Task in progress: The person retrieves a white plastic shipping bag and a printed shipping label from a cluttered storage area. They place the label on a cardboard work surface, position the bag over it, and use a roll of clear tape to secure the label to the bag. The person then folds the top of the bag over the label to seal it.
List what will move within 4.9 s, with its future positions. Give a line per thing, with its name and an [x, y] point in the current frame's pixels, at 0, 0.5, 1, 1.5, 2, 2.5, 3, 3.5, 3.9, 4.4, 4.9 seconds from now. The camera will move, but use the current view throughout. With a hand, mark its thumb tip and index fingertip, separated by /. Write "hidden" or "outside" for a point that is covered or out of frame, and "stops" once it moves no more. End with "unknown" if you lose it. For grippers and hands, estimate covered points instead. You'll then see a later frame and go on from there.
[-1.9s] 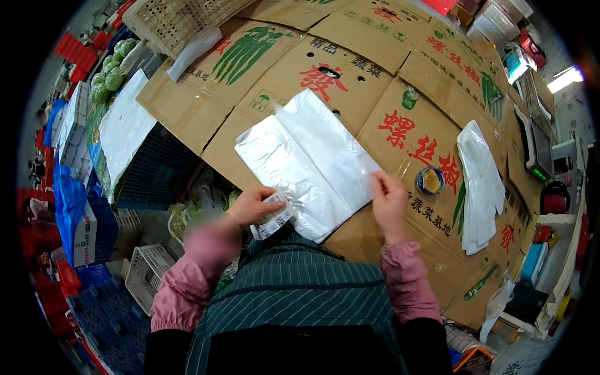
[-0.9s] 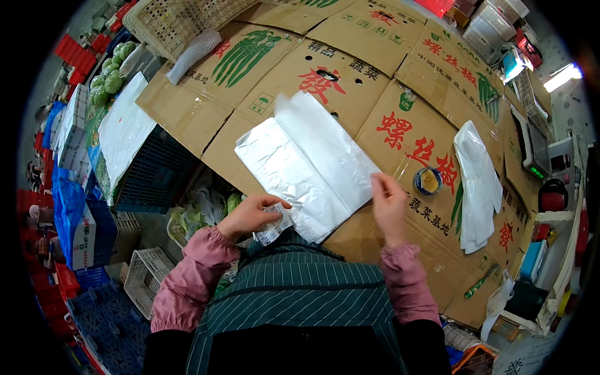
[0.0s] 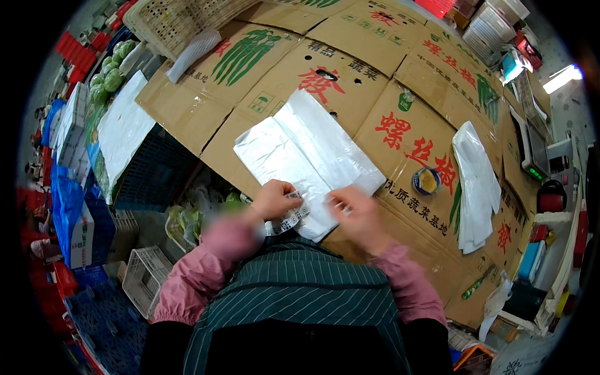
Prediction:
strip of printed labels: [289, 216] [264, 222] [285, 218] [282, 220] [260, 225] [286, 218] [286, 220] [265, 225] [292, 218] [282, 228] [286, 217]
left hand: [300, 203]/[297, 200] [271, 215]/[273, 214] [292, 212]/[284, 212] [292, 210]/[293, 207] [269, 220]/[271, 219] [293, 212]/[283, 209] [299, 205]/[294, 207] [273, 221]/[276, 219] [302, 204]/[285, 207] [293, 221]/[295, 215] [298, 208]/[296, 206]
right hand: [330, 206]/[332, 197] [327, 212]/[326, 208] [305, 225]/[309, 218] [373, 176]/[373, 173] [332, 207]/[331, 204] [306, 226]/[309, 218] [348, 193]/[350, 186] [328, 212]/[327, 207] [310, 224]/[314, 215] [339, 198]/[337, 196] [337, 181]/[342, 159]

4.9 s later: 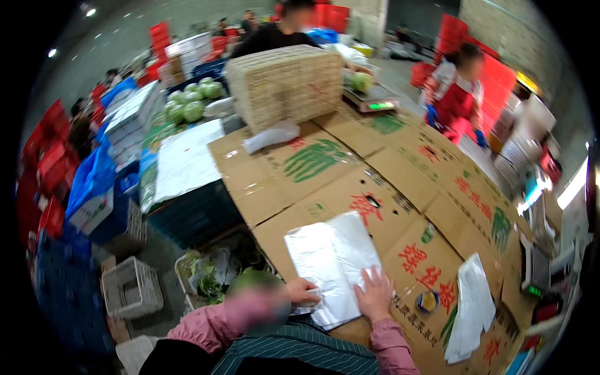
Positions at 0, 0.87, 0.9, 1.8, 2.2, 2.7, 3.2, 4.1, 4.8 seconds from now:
strip of printed labels: [304, 304] [293, 305] [291, 304] [285, 304] [312, 303] [309, 303] [313, 313] [317, 314] [310, 311]
left hand: [318, 299]/[315, 298] [303, 299]/[303, 298] [299, 299]/[300, 297] [291, 301]/[292, 301] [325, 296]/[315, 296] [317, 296]/[315, 297] [300, 310]/[315, 309] [319, 303]/[317, 302] [313, 304]/[310, 304]
right hand: [356, 287]/[365, 271] [385, 289]/[390, 281] [393, 290]/[398, 284] [335, 309]/[335, 306] [332, 311]/[339, 301] [323, 317]/[331, 308] [328, 318]/[330, 314] [330, 312]/[330, 313] [333, 312]/[334, 308]

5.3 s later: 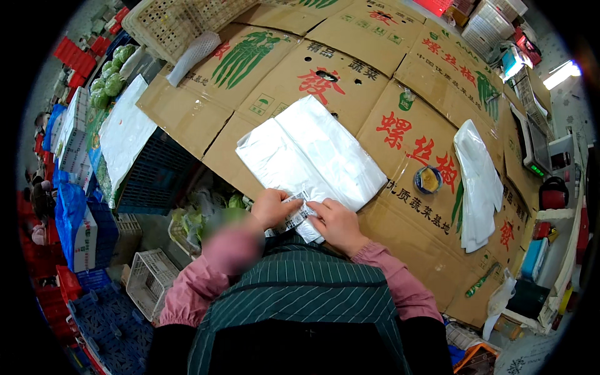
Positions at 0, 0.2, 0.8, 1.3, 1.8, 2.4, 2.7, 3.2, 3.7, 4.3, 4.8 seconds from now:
strip of printed labels: [293, 217] [262, 234] [280, 225] [265, 223] [271, 234] [264, 233] [293, 218] [261, 228] [275, 232] [287, 217] [292, 217]
left hand: [300, 206]/[290, 206] [274, 232]/[271, 229] [290, 214]/[290, 212] [272, 219]/[274, 215] [279, 232]/[281, 228] [272, 225]/[278, 218] [298, 207]/[290, 209] [268, 224]/[270, 224] [284, 227]/[287, 227] [291, 213]/[281, 210] [301, 205]/[297, 204]
right hand: [312, 218]/[312, 205] [311, 230]/[311, 217] [378, 181]/[375, 179] [308, 224]/[311, 221] [435, 174]/[437, 171] [438, 178]/[444, 177] [335, 212]/[340, 209] [317, 221]/[316, 217] [338, 203]/[333, 204] [306, 228]/[310, 220] [329, 206]/[331, 198]

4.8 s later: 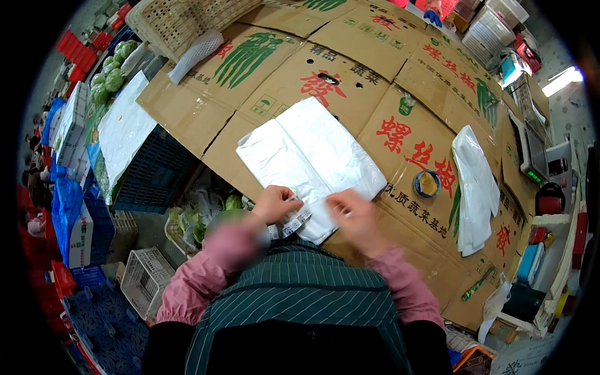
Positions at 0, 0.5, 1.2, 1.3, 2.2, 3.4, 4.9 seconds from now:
strip of printed labels: [292, 218] [266, 229] [264, 229] [272, 230] [286, 223] [287, 239] [287, 219]
left hand: [301, 206]/[296, 205] [276, 221]/[279, 219] [272, 224]/[276, 222] [277, 219]/[282, 216] [295, 209]/[297, 208] [295, 228]/[286, 225] [292, 211]/[289, 215]
right hand: [329, 207]/[331, 200] [358, 189]/[357, 187] [321, 212]/[320, 211] [358, 187]/[356, 187] [350, 193]/[351, 186] [300, 238]/[300, 237] [333, 202]/[336, 194]

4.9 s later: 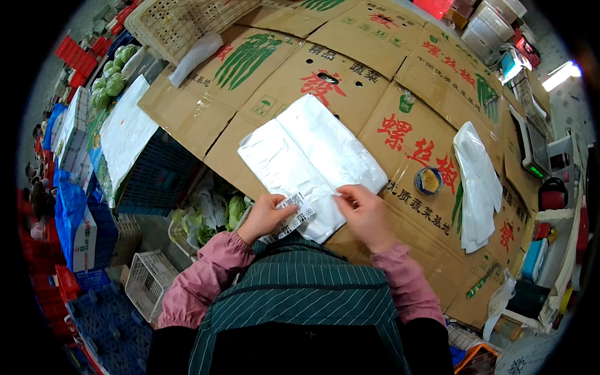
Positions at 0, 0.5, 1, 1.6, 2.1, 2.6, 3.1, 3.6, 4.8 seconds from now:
strip of printed labels: [291, 217] [259, 231] [282, 219] [267, 227] [291, 219] [278, 223] [278, 227] [292, 216] [270, 227]
left hand: [295, 210]/[292, 214] [269, 230]/[269, 229] [286, 209]/[288, 209] [277, 222]/[278, 223] [304, 202]/[288, 206] [281, 215]/[284, 213] [280, 222]/[276, 221] [292, 207]/[290, 207] [279, 224]/[277, 221]
right hand: [336, 200]/[339, 192] [310, 227]/[312, 220] [369, 180]/[368, 177] [309, 223]/[312, 220] [306, 227]/[310, 212] [365, 180]/[364, 177] [305, 226]/[310, 220] [360, 182]/[362, 177] [306, 222]/[309, 219]

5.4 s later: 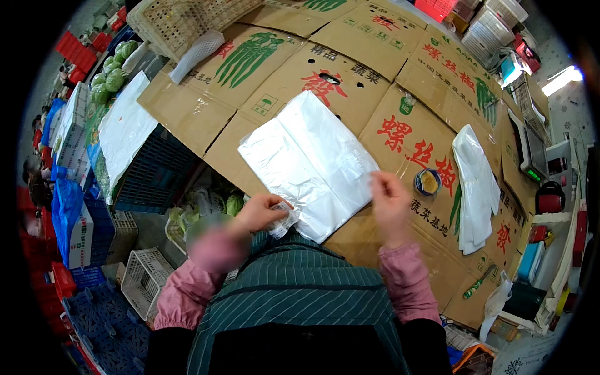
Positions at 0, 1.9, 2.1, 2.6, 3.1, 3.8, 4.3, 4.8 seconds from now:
strip of printed labels: [282, 220] [274, 224] [292, 215] [266, 230] [289, 220] [282, 223] [271, 225] [282, 222]
left hand: [288, 215]/[290, 212] [285, 214]/[288, 209] [301, 203]/[289, 208] [272, 223]/[272, 224] [300, 203]/[288, 210] [286, 209]/[272, 217] [280, 207]/[273, 217] [285, 220]/[276, 218]
right hand: [374, 180]/[372, 176] [376, 176]/[375, 174] [304, 229]/[310, 211] [328, 205]/[326, 204] [303, 222]/[308, 213] [309, 218]/[301, 203] [317, 209]/[313, 198] [301, 230]/[307, 220]

